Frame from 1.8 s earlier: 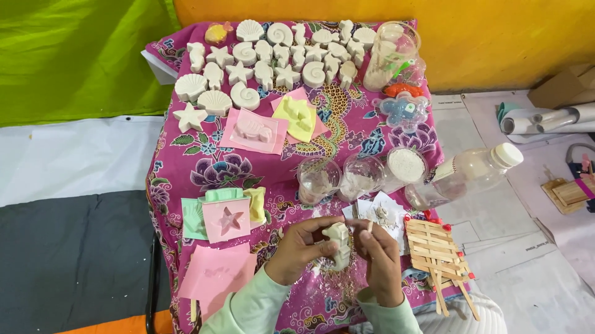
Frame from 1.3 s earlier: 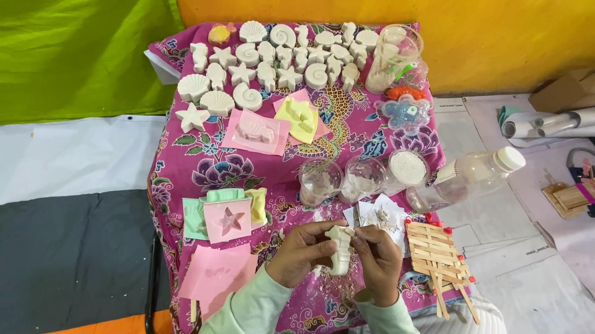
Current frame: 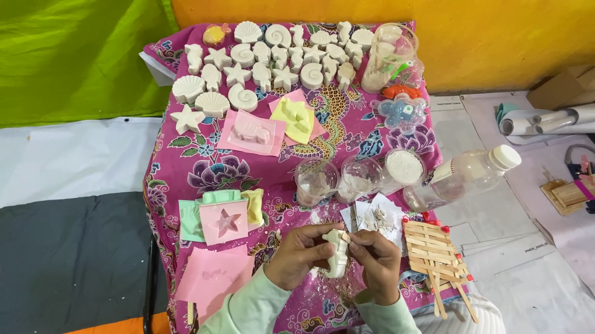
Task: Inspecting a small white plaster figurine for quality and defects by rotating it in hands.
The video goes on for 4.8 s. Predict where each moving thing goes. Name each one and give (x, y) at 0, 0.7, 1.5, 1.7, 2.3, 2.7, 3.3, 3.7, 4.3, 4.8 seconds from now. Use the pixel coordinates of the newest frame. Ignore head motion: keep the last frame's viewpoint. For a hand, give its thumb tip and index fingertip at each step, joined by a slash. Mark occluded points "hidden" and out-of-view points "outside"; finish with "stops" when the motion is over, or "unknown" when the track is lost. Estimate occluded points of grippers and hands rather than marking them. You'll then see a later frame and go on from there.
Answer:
white plaster seahorse figurine: (337, 252) (334, 246) (334, 248) (333, 246) (321, 206) (313, 196) (312, 198) (310, 201) (312, 200) (318, 203)
small wooden stick: (347, 238) (344, 237) (345, 240) (343, 238) (336, 207) (328, 192) (321, 195) (321, 198) (346, 196) (340, 194)
left hand: (332, 250)/(341, 225) (327, 241)/(336, 220) (328, 243)/(337, 222) (326, 242)/(336, 221) (313, 203)/(320, 175) (305, 190)/(314, 170) (304, 190)/(314, 172) (303, 194)/(312, 174) (307, 204)/(310, 179) (318, 219)/(314, 172)
right hand: (352, 247)/(351, 241) (347, 244)/(350, 239) (348, 247)/(348, 239) (345, 246)/(347, 242) (343, 217)/(342, 204) (339, 200)/(337, 190) (329, 203)/(328, 200) (326, 205)/(326, 203) (329, 209)/(330, 208) (332, 212)/(328, 202)

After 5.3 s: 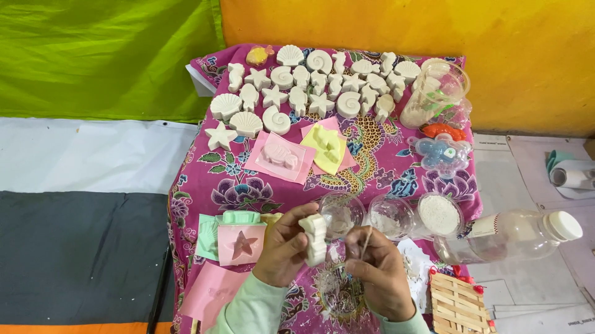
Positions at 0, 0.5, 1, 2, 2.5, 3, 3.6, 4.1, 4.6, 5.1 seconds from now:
small wooden stick: (365, 242) (351, 237) (356, 228) (336, 234) (332, 233) (331, 235) (333, 235) (338, 232) (335, 235) (334, 236)
left hand: (306, 240)/(313, 206) (300, 236)/(310, 209) (306, 237)/(315, 211) (319, 238)/(328, 213) (317, 234)/(328, 212) (315, 233)/(327, 212) (314, 234)/(327, 213) (317, 237)/(331, 217) stops
right hand: (345, 268)/(347, 243) (352, 253)/(337, 238) (354, 243)/(348, 237) (341, 241)/(343, 235) (340, 242)/(340, 235) (339, 243)/(337, 235) (340, 242)/(339, 235) (343, 238)/(345, 232) (341, 241)/(341, 233) (340, 242)/(339, 234)

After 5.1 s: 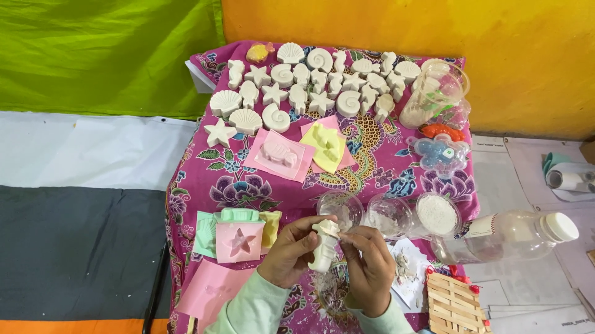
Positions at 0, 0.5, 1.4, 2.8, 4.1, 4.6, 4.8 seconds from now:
white plaster seahorse figurine: (324, 245) (326, 245) (324, 241) (324, 243) (321, 236) (317, 230) (317, 231)
small wooden stick: (336, 237) (339, 236) (333, 238) (335, 244) (331, 248) (327, 251) (329, 246)
left hand: (318, 237)/(332, 217) (318, 237)/(333, 218) (316, 234)/(329, 214) (315, 234)/(330, 215) (311, 228)/(324, 209) (306, 223)/(320, 205) (306, 226)/(317, 206)
right hand: (342, 243)/(341, 235) (344, 241)/(346, 235) (341, 245)/(341, 238) (337, 251)/(338, 244) (336, 253)/(337, 247) (332, 257)/(332, 253) (335, 253)/(336, 248)

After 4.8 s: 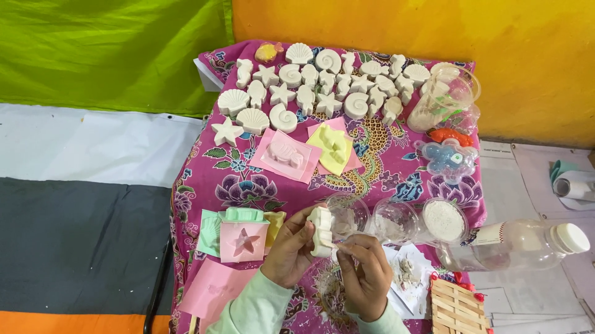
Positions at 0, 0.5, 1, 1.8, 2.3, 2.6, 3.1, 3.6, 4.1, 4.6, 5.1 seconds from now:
white plaster seahorse figurine: (322, 232) (331, 227) (338, 248) (334, 249) (331, 248) (333, 248) (332, 248) (333, 247) (334, 248) (339, 250) (340, 255)
small wooden stick: (333, 247) (342, 247) (349, 236) (340, 243) (343, 242) (339, 241) (340, 239) (338, 240) (339, 244) (374, 239) (361, 238)
left hand: (311, 226)/(321, 207) (320, 221)/(329, 200) (330, 242)/(340, 218) (327, 242)/(337, 220) (323, 239)/(335, 219) (327, 241)/(337, 219) (323, 239)/(338, 220) (324, 240)/(337, 219) (328, 240)/(339, 220) (334, 254)/(340, 224) (333, 256)/(344, 227)
right hand: (339, 254)/(340, 249) (346, 252)/(350, 247) (360, 241)/(363, 236) (355, 251)/(354, 243) (356, 248)/(355, 242) (351, 249)/(351, 241) (351, 248)/(352, 241) (351, 251)/(349, 242) (348, 251)/(349, 245) (352, 257)/(354, 245) (368, 252)/(365, 236)

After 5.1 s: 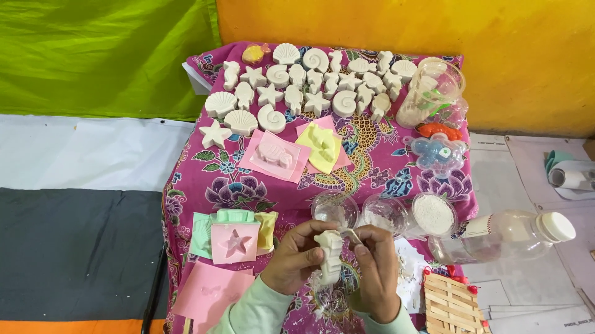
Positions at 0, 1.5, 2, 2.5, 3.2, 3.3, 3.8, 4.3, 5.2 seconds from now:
small wooden stick: (352, 237) (335, 235) (337, 238) (380, 224) (361, 230) (343, 238) (340, 249) stops
left hand: (324, 256)/(334, 226) (313, 241)/(329, 228) (315, 241)/(328, 223) (317, 253)/(321, 221) stops
right hand: (360, 250)/(356, 235) (343, 243)/(344, 239) (347, 244)/(346, 242) (379, 236)/(378, 225) (364, 238)/(353, 229) (347, 247)/(339, 237) (345, 258)/(338, 237) stops

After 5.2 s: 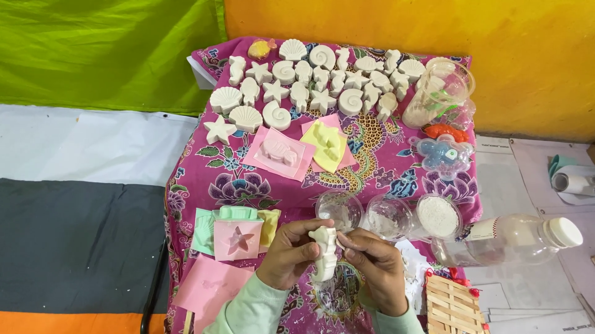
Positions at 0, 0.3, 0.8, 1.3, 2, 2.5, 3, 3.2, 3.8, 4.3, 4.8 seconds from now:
white plaster seahorse figurine: (325, 252) (324, 251) (326, 246) (324, 240) (332, 253) (331, 259) stops
small wooden stick: (340, 246) (343, 246) (340, 244) (342, 243) (353, 243) (347, 248) (349, 247) (346, 247) stops
left hand: (318, 251)/(329, 223) (317, 247)/(329, 222) (322, 255)/(327, 224) (330, 259)/(324, 218) (328, 257)/(335, 229) stops
right hand: (346, 254)/(341, 238) (350, 253)/(342, 234) (344, 251)/(340, 234) (351, 252)/(343, 232) (361, 248)/(352, 226) (355, 253)/(348, 238) (356, 251)/(349, 241) (355, 252)/(349, 241) (354, 249)/(346, 238) (346, 250)/(344, 239) (352, 249)/(345, 240)

